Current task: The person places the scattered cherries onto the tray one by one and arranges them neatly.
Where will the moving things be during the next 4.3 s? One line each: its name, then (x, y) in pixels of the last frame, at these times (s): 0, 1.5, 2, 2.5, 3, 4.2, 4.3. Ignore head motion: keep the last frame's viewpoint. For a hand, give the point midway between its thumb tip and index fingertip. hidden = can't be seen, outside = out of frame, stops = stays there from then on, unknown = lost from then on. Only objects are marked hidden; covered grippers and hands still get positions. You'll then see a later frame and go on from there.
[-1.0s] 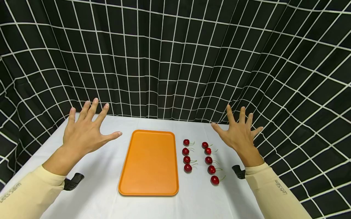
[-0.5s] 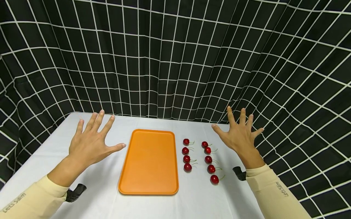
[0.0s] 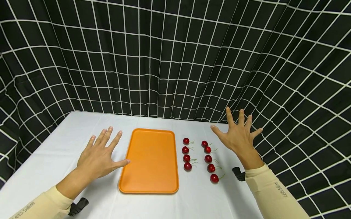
left hand: (128, 146) (131, 174) (132, 180) stops

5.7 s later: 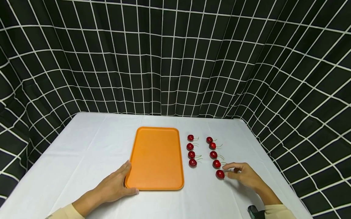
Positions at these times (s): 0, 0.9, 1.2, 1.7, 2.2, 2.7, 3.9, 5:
red cherry with stem: (220, 175) (220, 175) (220, 175) (220, 174) (220, 172) (213, 153) (165, 128) (148, 130)
right hand: (228, 172) (228, 174) (228, 175) (229, 176) (229, 176) (223, 156) (175, 131) (156, 132)

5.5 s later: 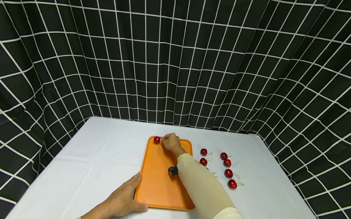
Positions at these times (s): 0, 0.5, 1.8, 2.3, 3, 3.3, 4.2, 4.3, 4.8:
right hand: (165, 142) (162, 141) (171, 128) (182, 132) (211, 145) (230, 151) (246, 166) (245, 168) (242, 178)

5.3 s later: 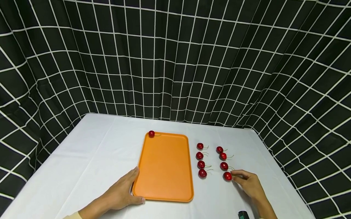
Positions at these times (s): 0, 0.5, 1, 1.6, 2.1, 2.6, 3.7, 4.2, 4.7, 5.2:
red cherry with stem: (227, 176) (228, 176) (229, 169) (225, 158) (219, 150) (206, 148) (173, 134) (162, 131) (158, 132) (152, 135)
right hand: (235, 175) (235, 175) (236, 169) (234, 158) (228, 151) (215, 147) (182, 135) (171, 132) (165, 133) (160, 135)

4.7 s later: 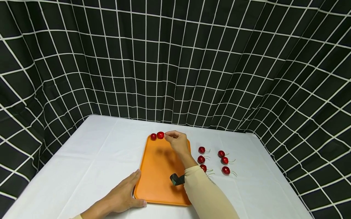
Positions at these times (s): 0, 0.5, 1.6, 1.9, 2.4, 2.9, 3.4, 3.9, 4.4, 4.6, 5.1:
red cherry with stem: (161, 135) (155, 138) (151, 143) stops
right hand: (168, 135) (162, 138) (158, 142) (158, 142) (158, 143) (160, 137) (163, 132) (178, 131) (198, 134) (206, 136) (230, 141)

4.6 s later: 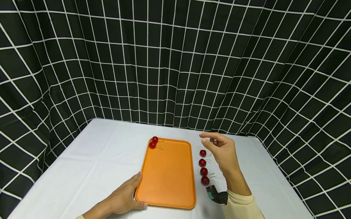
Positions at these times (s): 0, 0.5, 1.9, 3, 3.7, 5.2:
red cherry with stem: (227, 173) (227, 173) (227, 173) (227, 173) (232, 165) (193, 143)
right hand: (206, 138) (230, 142) (237, 165) (235, 175) (240, 166) (202, 143)

